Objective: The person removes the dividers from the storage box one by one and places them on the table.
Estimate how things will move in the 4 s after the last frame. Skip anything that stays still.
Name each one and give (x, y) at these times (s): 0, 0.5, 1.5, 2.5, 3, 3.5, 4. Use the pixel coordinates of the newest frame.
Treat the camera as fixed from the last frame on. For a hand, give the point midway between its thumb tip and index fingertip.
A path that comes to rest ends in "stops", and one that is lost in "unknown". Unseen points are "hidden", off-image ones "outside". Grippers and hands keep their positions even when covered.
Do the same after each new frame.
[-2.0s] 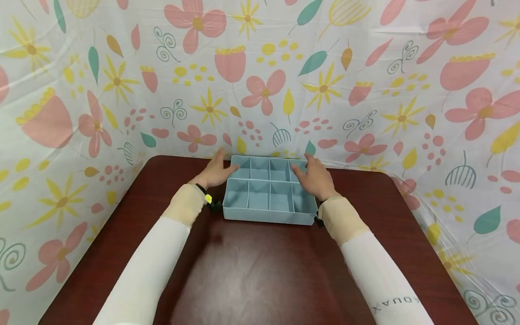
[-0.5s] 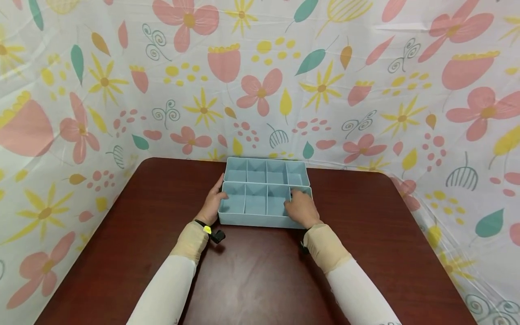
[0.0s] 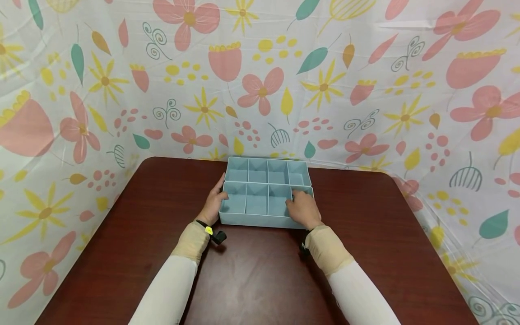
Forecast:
light blue plastic divider: (289, 199) (289, 198) (293, 191) (297, 193) (311, 183) (324, 180) (328, 184)
right hand: (297, 200) (297, 200) (299, 190) (309, 193) (323, 180) (338, 176) (342, 180)

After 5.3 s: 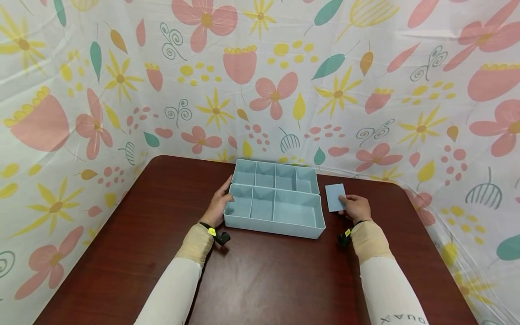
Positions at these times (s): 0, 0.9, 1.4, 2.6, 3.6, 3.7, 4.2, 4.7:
right hand: (351, 197) (351, 202) (351, 204) (340, 191) (284, 201) (282, 202) stops

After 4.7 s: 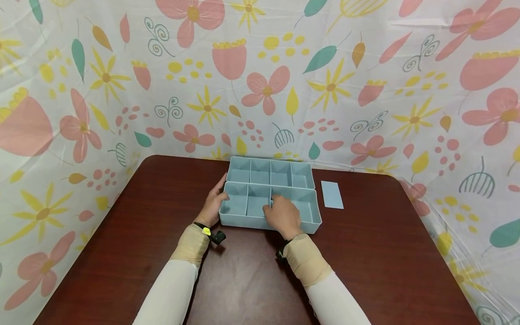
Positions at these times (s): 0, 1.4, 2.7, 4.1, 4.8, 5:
light blue plastic divider: (271, 200) (271, 198) (276, 188) (326, 181) (352, 187) (356, 189)
right hand: (277, 202) (277, 198) (285, 188) (338, 182) (363, 190) (366, 192)

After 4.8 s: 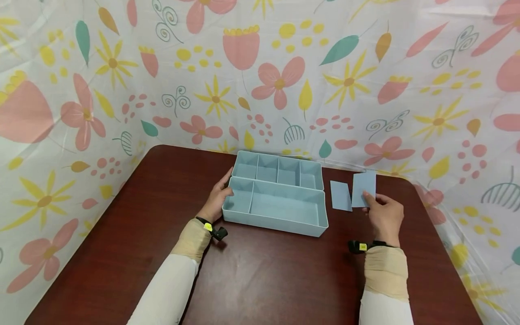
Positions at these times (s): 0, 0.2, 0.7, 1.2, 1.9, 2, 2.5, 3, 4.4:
right hand: (375, 194) (379, 196) (379, 198) (377, 197) (376, 197) (376, 197) (376, 197) (379, 198) (381, 204)

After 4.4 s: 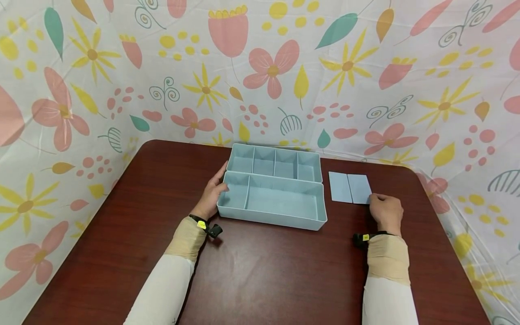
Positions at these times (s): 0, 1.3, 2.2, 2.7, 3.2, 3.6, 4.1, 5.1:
right hand: (383, 196) (316, 177) (251, 199) (254, 203) (255, 203) stops

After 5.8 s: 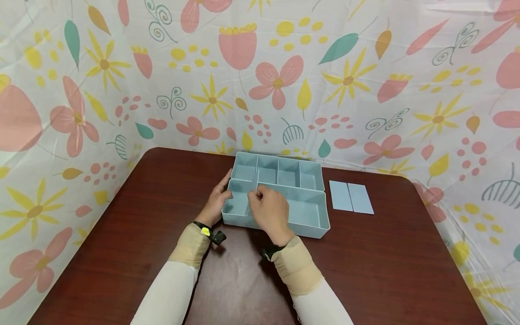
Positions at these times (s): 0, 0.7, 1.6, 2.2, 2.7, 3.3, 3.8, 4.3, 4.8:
light blue plastic divider: (258, 184) (270, 178) (314, 172) (351, 174) (375, 177) (387, 191) (385, 196) stops
right hand: (265, 200) (283, 189) (328, 182) (368, 185) (391, 188) (407, 199) (405, 204) stops

